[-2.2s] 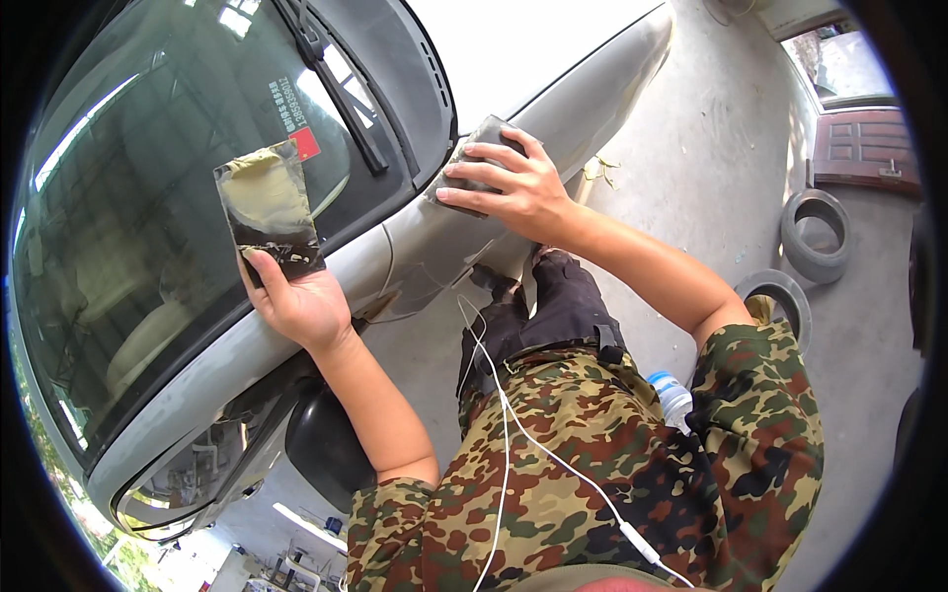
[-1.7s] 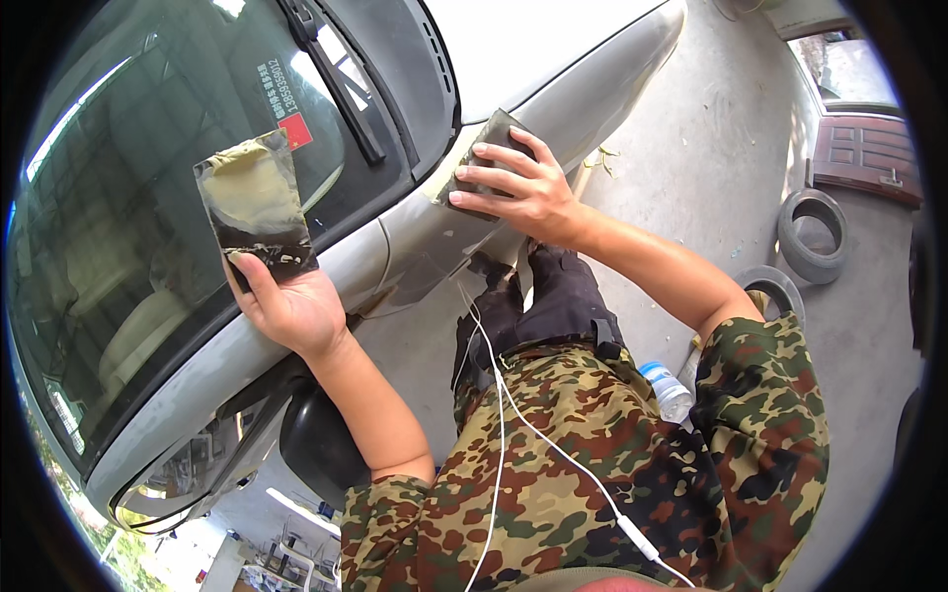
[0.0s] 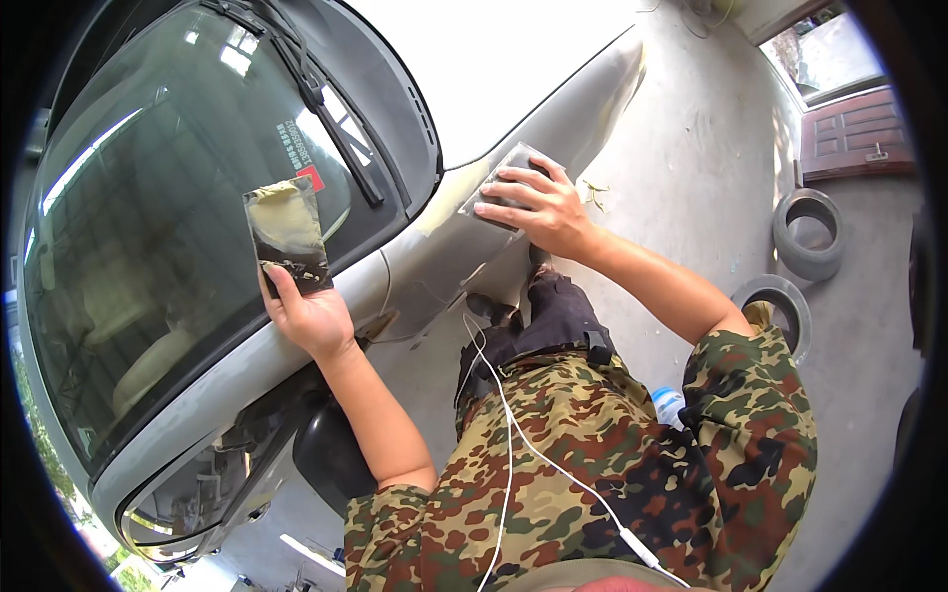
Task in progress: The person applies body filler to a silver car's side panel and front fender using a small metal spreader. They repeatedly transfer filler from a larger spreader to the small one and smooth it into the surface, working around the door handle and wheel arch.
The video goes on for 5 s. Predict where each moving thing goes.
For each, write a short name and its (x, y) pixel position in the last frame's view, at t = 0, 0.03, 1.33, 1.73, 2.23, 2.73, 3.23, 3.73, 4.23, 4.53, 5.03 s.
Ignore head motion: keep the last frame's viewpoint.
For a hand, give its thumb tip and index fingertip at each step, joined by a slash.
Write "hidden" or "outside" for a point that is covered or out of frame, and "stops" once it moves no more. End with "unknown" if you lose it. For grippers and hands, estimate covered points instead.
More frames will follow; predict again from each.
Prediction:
metal spreader loaded with yellow filler: (287, 237) (290, 237) (386, 245) (471, 241) (462, 261) (477, 285) (501, 296) (479, 308) (487, 315) stops
dark metal spreader with thin filler smears: (508, 189) (511, 184) (539, 173) (520, 180) (530, 247) (517, 217) (503, 245) (512, 197) (510, 176) (511, 184) (496, 206)
right hand: (509, 214)/(480, 211) (513, 205)/(482, 202) (543, 176)/(529, 160) (534, 190)/(514, 168) (547, 251)/(529, 239) (513, 184)/(496, 181) (486, 212)/(462, 218) (494, 170)/(494, 179) (487, 156)/(497, 161) (486, 165)/(496, 171) (471, 187)/(481, 195)

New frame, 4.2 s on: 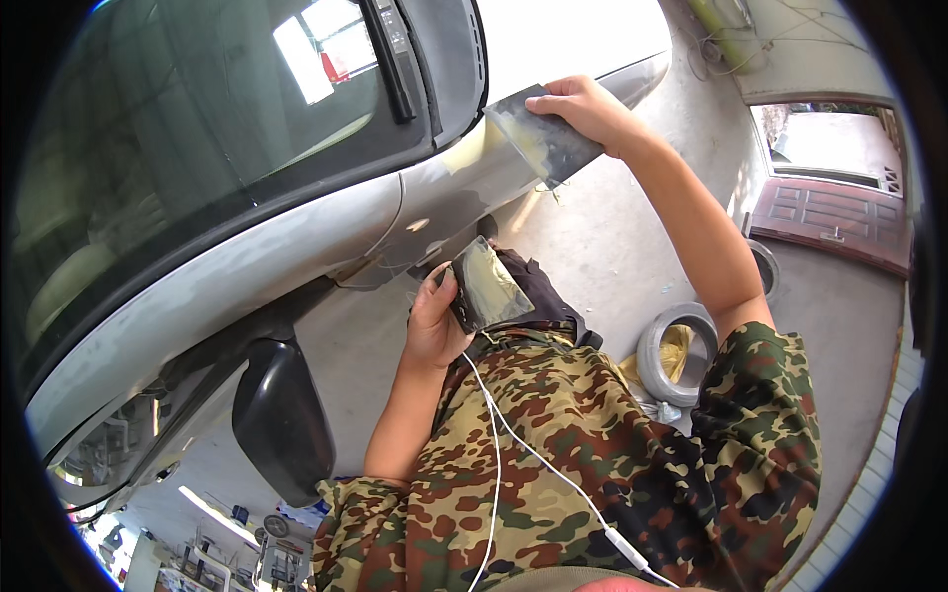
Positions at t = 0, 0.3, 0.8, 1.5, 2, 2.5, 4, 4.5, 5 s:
metal spreader loaded with yellow filler: (490, 284) (493, 286) (493, 286) (474, 236) (463, 247) (466, 258) (527, 259) (500, 283) (491, 297)
dark metal spreader with thin filler smears: (544, 136) (543, 145) (525, 162) (539, 236) (579, 182) (526, 113) (572, 242) (576, 239) (568, 278)
left hand: (441, 275)/(471, 253) (444, 276)/(471, 259) (444, 278)/(468, 257) (433, 237)/(455, 208) (422, 247)/(439, 223) (427, 265)/(441, 238) (484, 247)/(516, 225) (465, 277)/(480, 255) (448, 306)/(467, 275)
right hand: (529, 106)/(530, 115) (525, 115)/(527, 126) (506, 133)/(509, 146) (548, 248)/(539, 221) (588, 187)/(579, 171) (549, 119)/(535, 113) (548, 210)/(514, 200) (569, 230)/(573, 228) (558, 268)/(561, 263)

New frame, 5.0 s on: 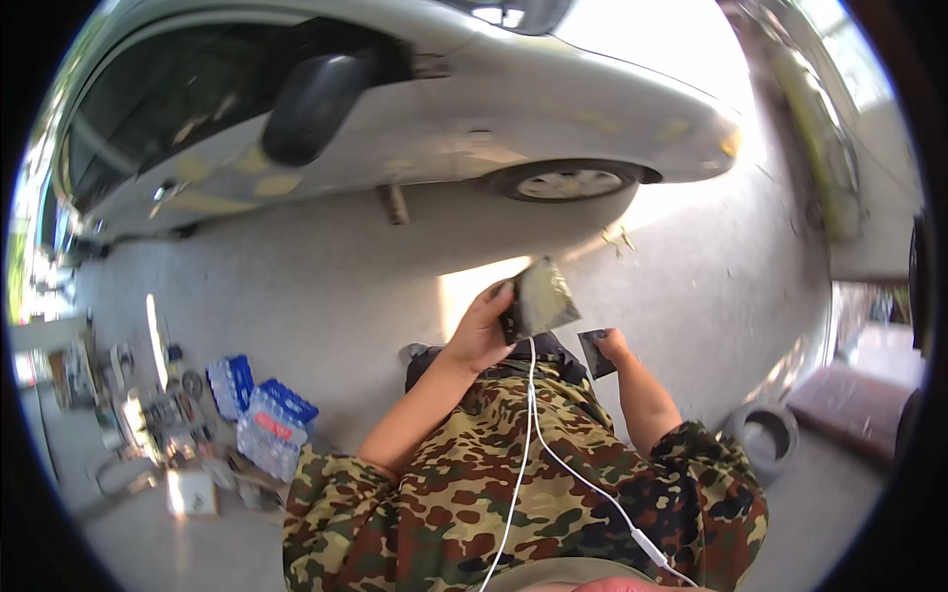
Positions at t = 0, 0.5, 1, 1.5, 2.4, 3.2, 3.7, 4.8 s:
metal spreader loaded with yellow filler: (539, 299) (347, 369) (252, 379) (175, 343) (146, 209) (178, 153) (147, 160) (154, 169)
dark metal spreader with thin filler smears: (598, 352) (555, 240) (498, 245) (312, 213) (190, 178) (176, 175) (230, 138) (257, 62)
left hand: (503, 287)/(529, 274) (318, 379)/(336, 350) (246, 399)/(242, 372) (170, 361)/(165, 341) (140, 221)/(141, 209) (167, 157)/(173, 154) (141, 159)/(147, 156) (147, 167)/(157, 159)
right hand: (594, 339)/(599, 337) (540, 233)/(550, 223) (490, 242)/(495, 232) (298, 211)/(309, 205) (189, 167)/(192, 167) (181, 164)/(186, 163) (236, 132)/(245, 128) (255, 54)/(269, 53)

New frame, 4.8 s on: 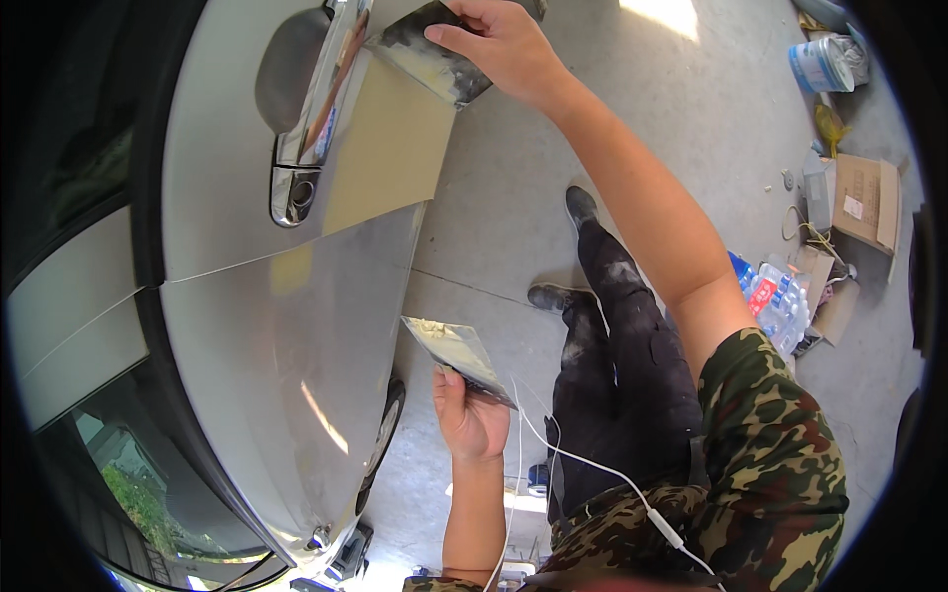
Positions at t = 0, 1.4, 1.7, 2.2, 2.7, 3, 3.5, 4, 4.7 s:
metal spreader loaded with yellow filler: (459, 360) (465, 364) (464, 364) (471, 373) (534, 369) (505, 382) (519, 452) (467, 512) (409, 534)
dark metal spreader with thin filler smears: (437, 52) (415, 115) (410, 135) (531, 247) (588, 455) (600, 387) (611, 336) (521, 409) (382, 524)
left hand: (447, 374)/(443, 350) (449, 375)/(452, 354) (447, 375)/(451, 353) (448, 398)/(448, 355) (488, 390)/(498, 367) (469, 406)/(475, 382) (499, 480)/(493, 455) (463, 526)/(447, 508) (415, 544)/(400, 528)
right hand: (431, 36)/(432, 35) (412, 92)/(412, 86) (403, 103)/(399, 101) (553, 213)/(529, 202) (626, 458)/(588, 459) (656, 380)/(619, 389) (620, 330)/(606, 324) (518, 409)/(510, 400) (384, 524)/(373, 523)

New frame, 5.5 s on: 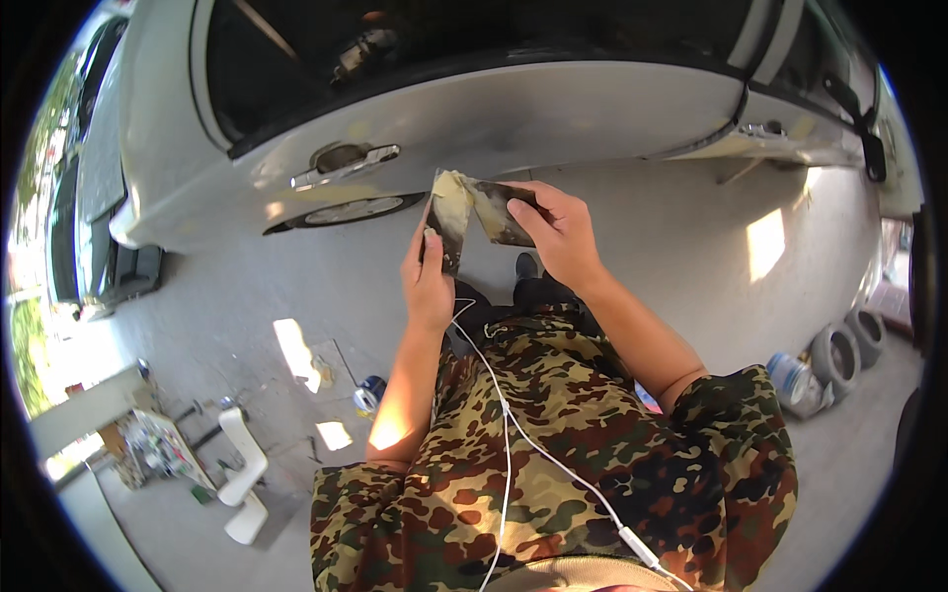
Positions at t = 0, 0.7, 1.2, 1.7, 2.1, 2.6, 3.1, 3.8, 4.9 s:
metal spreader loaded with yellow filler: (447, 221) outside outside outside outside hidden hidden outside outside
dark metal spreader with thin filler smears: (504, 212) (737, 151) (760, 158) (757, 138) (747, 135) (777, 134) (756, 141) (730, 138) (732, 138)
left hand: (430, 232)/(437, 204) outside unknown
right hand: (512, 204)/(500, 188) (726, 158)/(743, 152) (738, 164)/(762, 156) (737, 154)/(760, 147) (727, 143)/(755, 135) (756, 150)/(778, 142) (735, 155)/(765, 147) (707, 145)/(743, 135) (712, 142)/(742, 131)

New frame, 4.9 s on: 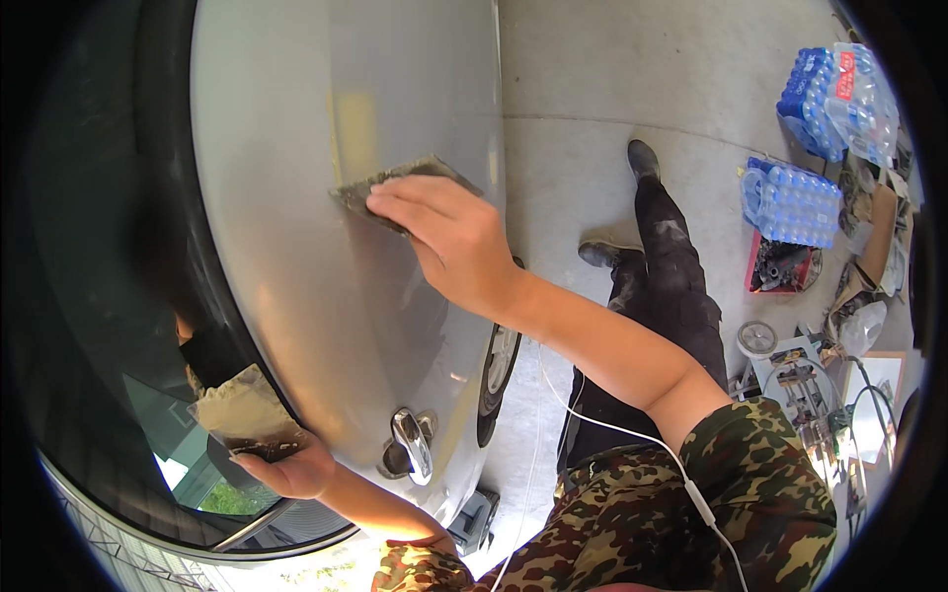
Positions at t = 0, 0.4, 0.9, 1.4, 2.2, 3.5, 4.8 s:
metal spreader loaded with yellow filler: (247, 416) (419, 317) (460, 295) (436, 353) (411, 381) (460, 328) (548, 358)
dark metal spreader with thin filler smears: (400, 194) (489, 197) (505, 267) (396, 89) (349, 206) (493, 301) (561, 281)
left hand: (238, 469)/(219, 422) (378, 356)/(381, 297) (407, 315)/(434, 282) (397, 386)/(399, 335) (376, 422)/(370, 361) (407, 353)/(431, 307) (500, 346)/(524, 321)
right hand: (414, 218)/(380, 201) (508, 209)/(477, 178) (543, 280)/(507, 263) (448, 105)/(407, 84) (402, 211)/(363, 196) (524, 317)/(488, 296) (558, 235)/(517, 228)

